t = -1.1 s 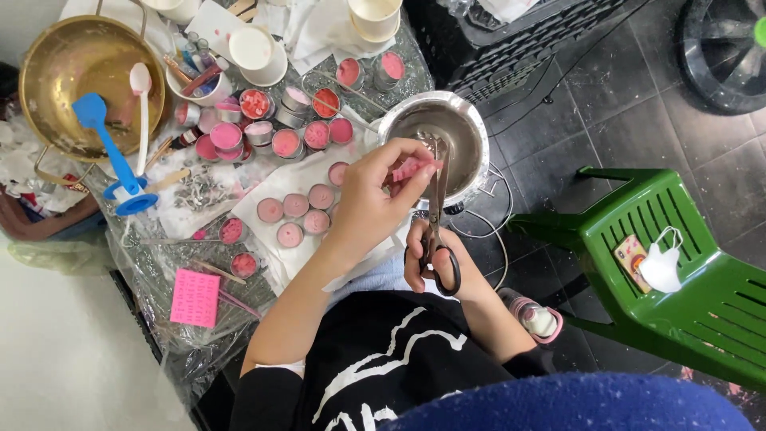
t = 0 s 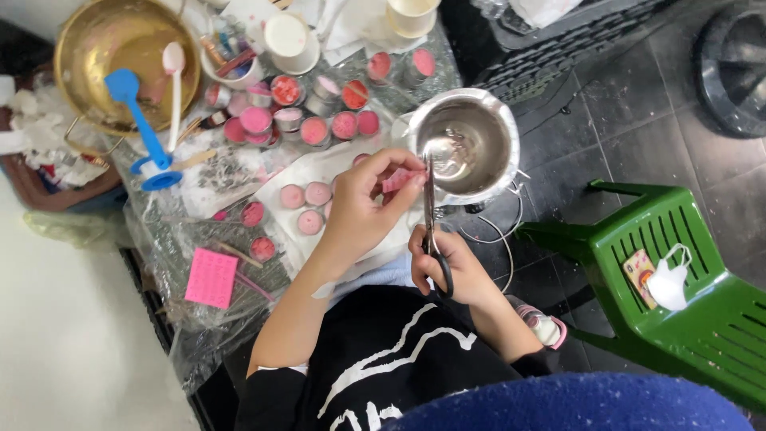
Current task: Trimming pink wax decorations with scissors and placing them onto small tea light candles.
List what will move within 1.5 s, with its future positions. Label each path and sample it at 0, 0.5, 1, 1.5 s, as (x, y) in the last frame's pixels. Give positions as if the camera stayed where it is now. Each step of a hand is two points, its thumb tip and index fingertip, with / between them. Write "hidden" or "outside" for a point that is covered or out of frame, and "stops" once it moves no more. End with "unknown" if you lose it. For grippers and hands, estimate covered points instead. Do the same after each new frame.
black-handled scissors: (431, 231) (318, 285) (318, 279) (312, 282)
pink wax decoration piece: (399, 180) (269, 269) (263, 270) (263, 268)
left hand: (420, 180)/(418, 165) (280, 261)/(277, 253) stops
right hand: (420, 258)/(421, 259) (310, 309)/(332, 305) (310, 299)/(329, 301) (308, 299)/(324, 303)

